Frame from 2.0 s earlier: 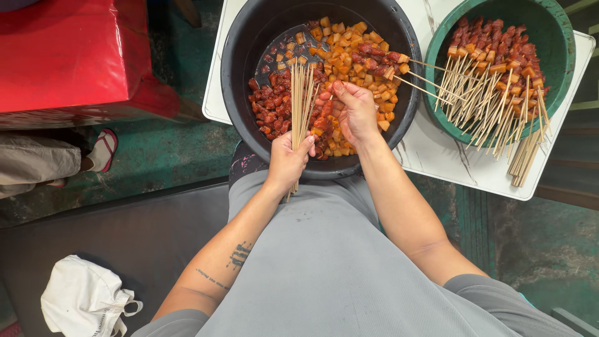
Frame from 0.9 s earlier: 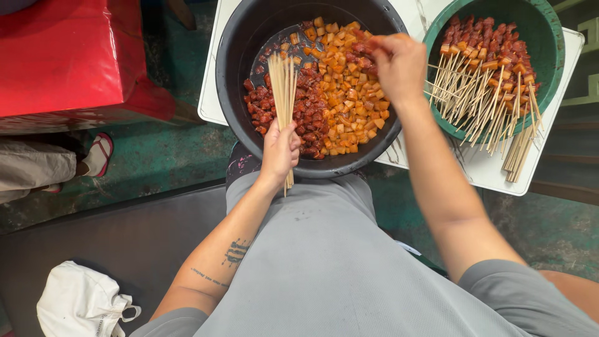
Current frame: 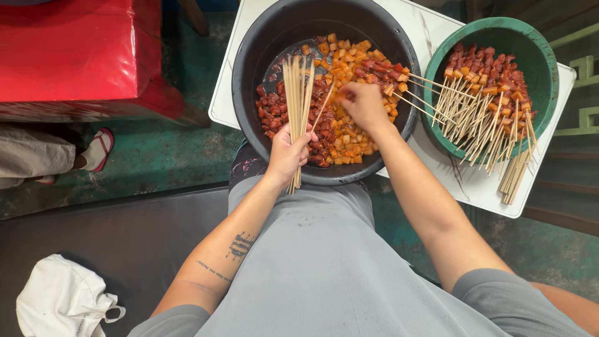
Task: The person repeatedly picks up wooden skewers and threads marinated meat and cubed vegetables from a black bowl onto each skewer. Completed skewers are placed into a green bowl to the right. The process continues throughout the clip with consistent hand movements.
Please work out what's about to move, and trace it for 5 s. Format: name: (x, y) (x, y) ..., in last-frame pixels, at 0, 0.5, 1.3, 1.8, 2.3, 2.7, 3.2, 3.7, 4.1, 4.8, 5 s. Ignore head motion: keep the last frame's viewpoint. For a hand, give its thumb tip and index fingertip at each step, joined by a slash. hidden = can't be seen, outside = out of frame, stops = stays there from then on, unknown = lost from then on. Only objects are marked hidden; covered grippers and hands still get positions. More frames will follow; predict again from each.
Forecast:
bundle of wooden skewers: (297, 120) (306, 121) (276, 114) (272, 116) (278, 116) (294, 118) stops
wooden skewer with meat: (316, 122) (322, 126) (295, 114) (293, 112) (298, 115) (312, 122) stops
orange cube: (341, 95) (344, 86) (295, 114) (293, 112) (298, 116) (312, 122) stops
red marinated meat piece: hidden hidden hidden (311, 88) (312, 78) (338, 76) (338, 82) (324, 100) (317, 114) (333, 89) (323, 100)
left hand: (309, 134)/(308, 128) (318, 133)/(319, 129) (291, 124)/(291, 120) (288, 123)/(288, 119) (293, 125)/(292, 121) (305, 130)/(307, 127) (307, 131)/(309, 132) stops
right hand: (342, 101)/(342, 93) (353, 87)/(354, 80) (322, 96)/(318, 90) (319, 95)/(314, 89) (309, 83)/(305, 76) (344, 70)/(342, 69) (346, 72)/(345, 71) (331, 93)/(327, 93) (321, 104)/(316, 106) (341, 81)/(338, 80) (331, 93)/(328, 93)

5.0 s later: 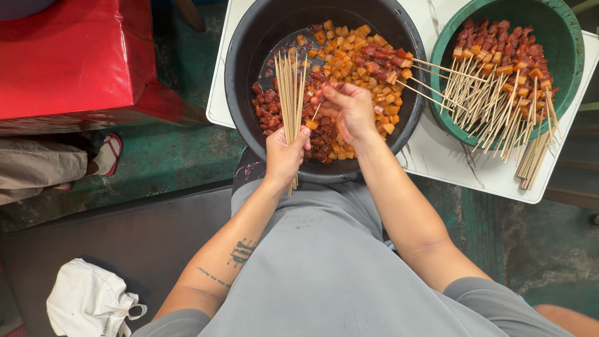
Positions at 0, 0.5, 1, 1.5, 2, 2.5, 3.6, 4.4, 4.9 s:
red marinated meat piece: (320, 95) (322, 118) (326, 117) (324, 118) hidden hidden hidden hidden hidden
right hand: (328, 88)/(325, 88) (346, 78)/(334, 76) (352, 73)/(343, 65) (343, 84)/(336, 82) (344, 86)/(337, 87) (335, 76)/(325, 75) (334, 60)/(331, 58) (344, 65)/(335, 64) (342, 69)/(344, 67)

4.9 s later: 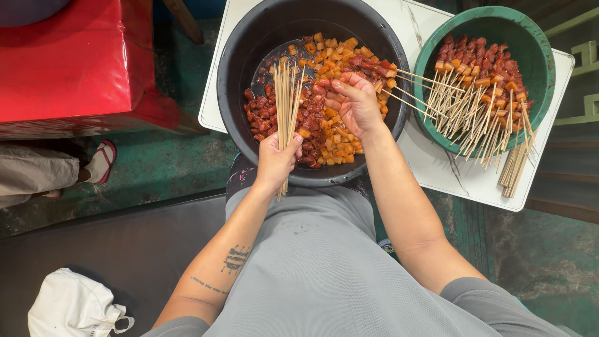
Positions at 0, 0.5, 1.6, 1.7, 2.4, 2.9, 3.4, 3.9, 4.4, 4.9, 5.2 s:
bundle of wooden skewers: (285, 125) (286, 127) (288, 125) (288, 124) (287, 124) (294, 124) (296, 128) (286, 120) (270, 124) stops
wooden skewer with meat: (304, 133) (305, 134) (321, 127) (360, 100) (397, 80) (397, 80) (397, 80) hidden hidden hidden hidden
wooden skewer with meat: hidden hidden hidden hidden (305, 115) (314, 123) (315, 128) (306, 119) (290, 116) stops
orange cube: (304, 133) (305, 134) (321, 125) hidden hidden hidden hidden hidden hidden hidden hidden
orange cube: hidden hidden hidden hidden hidden (340, 100) (340, 86) (306, 119) (290, 116) stops
left hand: (301, 138)/(300, 139) (301, 139)/(301, 140) (300, 134)/(303, 137) (301, 133)/(302, 140) (302, 135)/(301, 132) (304, 140)/(306, 134) (308, 140)/(310, 137) (300, 130)/(301, 127) (284, 134)/(287, 125) stops
right hand: (337, 81)/(338, 79) (330, 84)/(327, 80) (330, 101)/(331, 92) (349, 79)/(349, 69) (348, 118)/(348, 110) (339, 102)/(337, 92) (345, 81)/(344, 74) (313, 111)/(308, 100) (311, 131)/(306, 121) (316, 113)/(309, 109) (313, 122)/(309, 117)

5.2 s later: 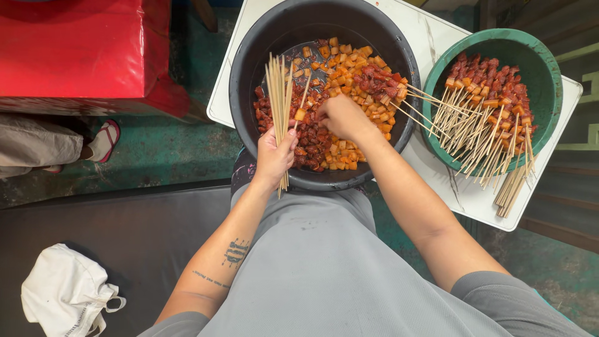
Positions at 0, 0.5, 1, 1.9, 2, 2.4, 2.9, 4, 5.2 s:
bundle of wooden skewers: (280, 120) (293, 137) (295, 135) (302, 128) (305, 129) (304, 129) (306, 128) (303, 128) (283, 118)
wooden skewer with meat: (300, 114) (313, 135) (315, 134) (321, 134) (322, 136) (321, 135) (322, 136) (321, 136) (302, 117)
orange cube: (300, 114) (313, 135) (315, 134) (321, 134) (322, 136) (321, 135) (322, 136) (321, 136) (302, 117)
red marinated meat piece: (321, 113) (332, 94) (332, 98) (326, 123) (327, 126) (327, 125) (327, 127) hidden hidden
left hand: (293, 132)/(296, 124) (306, 149)/(307, 146) (307, 147)/(311, 149) (314, 142)/(315, 143) (316, 144)/(317, 143) (316, 142)/(317, 141) (318, 141)/(319, 142) (315, 142)/(317, 143) (297, 128)/(298, 127)
right hand: (322, 123)/(318, 118) (341, 90)/(334, 89) (335, 95)/(331, 93) (353, 87)/(344, 85) (357, 83)/(349, 82) (354, 88)/(346, 88) (347, 99)/(339, 100) (347, 97)/(339, 98) (329, 117)/(329, 108)

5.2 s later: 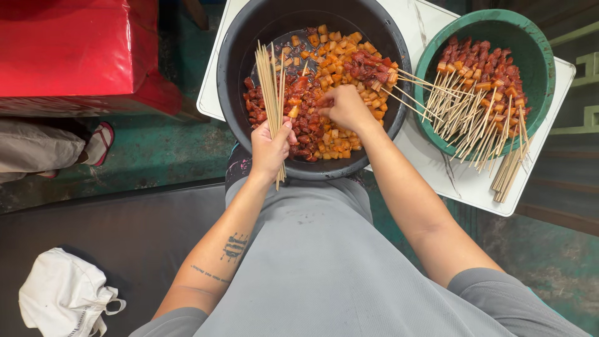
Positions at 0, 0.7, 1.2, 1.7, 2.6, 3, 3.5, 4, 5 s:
bundle of wooden skewers: (274, 112) (288, 119) (291, 120) (301, 127) (303, 127) (303, 126) (304, 127) (304, 128) (292, 121)
wooden skewer with meat: (294, 111) (308, 123) (309, 124) (319, 131) (321, 132) (321, 131) (322, 132) (321, 132) (406, 78)
orange cube: (294, 111) (308, 122) (309, 123) (319, 131) (321, 132) (321, 131) (322, 132) (321, 133) hidden
left hand: (288, 123)/(290, 122) (301, 134)/(305, 133) (303, 134)/(306, 133) (313, 140)/(315, 142) (316, 139)/(318, 140) (315, 138)/(318, 139) (316, 140)/(318, 141) (315, 140)/(318, 141) (299, 132)/(302, 131)
right hand: (321, 110)/(322, 101) (339, 104)/(334, 97) (332, 114)/(330, 108) (355, 71)/(347, 71) (356, 75)/(353, 74) (352, 80)/(343, 81) (353, 87)/(343, 89) (346, 91)/(338, 94) (376, 72)/(361, 58)

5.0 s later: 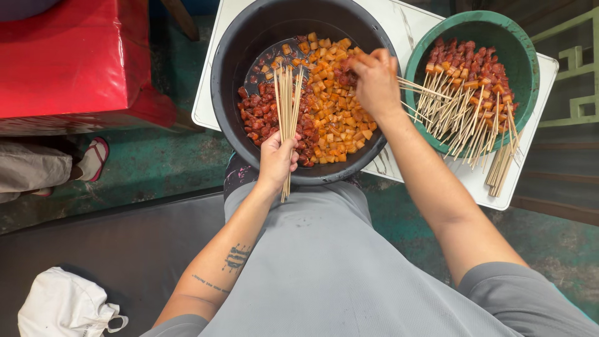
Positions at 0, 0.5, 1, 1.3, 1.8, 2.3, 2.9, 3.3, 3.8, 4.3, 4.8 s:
bundle of wooden skewers: (287, 127) (282, 124) (294, 126) (296, 125) (294, 120) (256, 114) (256, 112) (258, 112) (268, 121) (281, 136) (283, 136)
wooden skewer with meat: hidden (300, 124) (312, 128) (313, 130) (312, 122) (274, 109) (275, 108) (277, 108) (289, 118) (301, 134) (301, 135)
orange cube: hidden hidden (330, 84) (335, 86) (316, 112) (274, 108) (275, 107) (277, 108) (289, 118) (301, 134) (301, 135)
red marinated meat piece: hidden hidden hidden hidden hidden hidden hidden (311, 85) (307, 89) (313, 90) (323, 88)
left hand: (294, 138)/(298, 137) (295, 135)/(297, 130) (306, 138)/(307, 133) (308, 138)/(310, 133) (308, 131)/(311, 130) (273, 124)/(274, 117) (272, 123)/(275, 117) (274, 124)/(277, 117) (284, 134)/(288, 128) (296, 148)/(299, 143) (296, 150)/(301, 146)
right hand: (366, 75)/(351, 63) (319, 94)/(310, 90) (338, 80)/(335, 75) (341, 84)/(340, 73) (316, 110)/(312, 100) (328, 84)/(325, 81) (316, 91)/(309, 87) (313, 95)/(311, 86) (313, 89)/(312, 88) (321, 93)/(316, 88) (330, 84)/(325, 87)

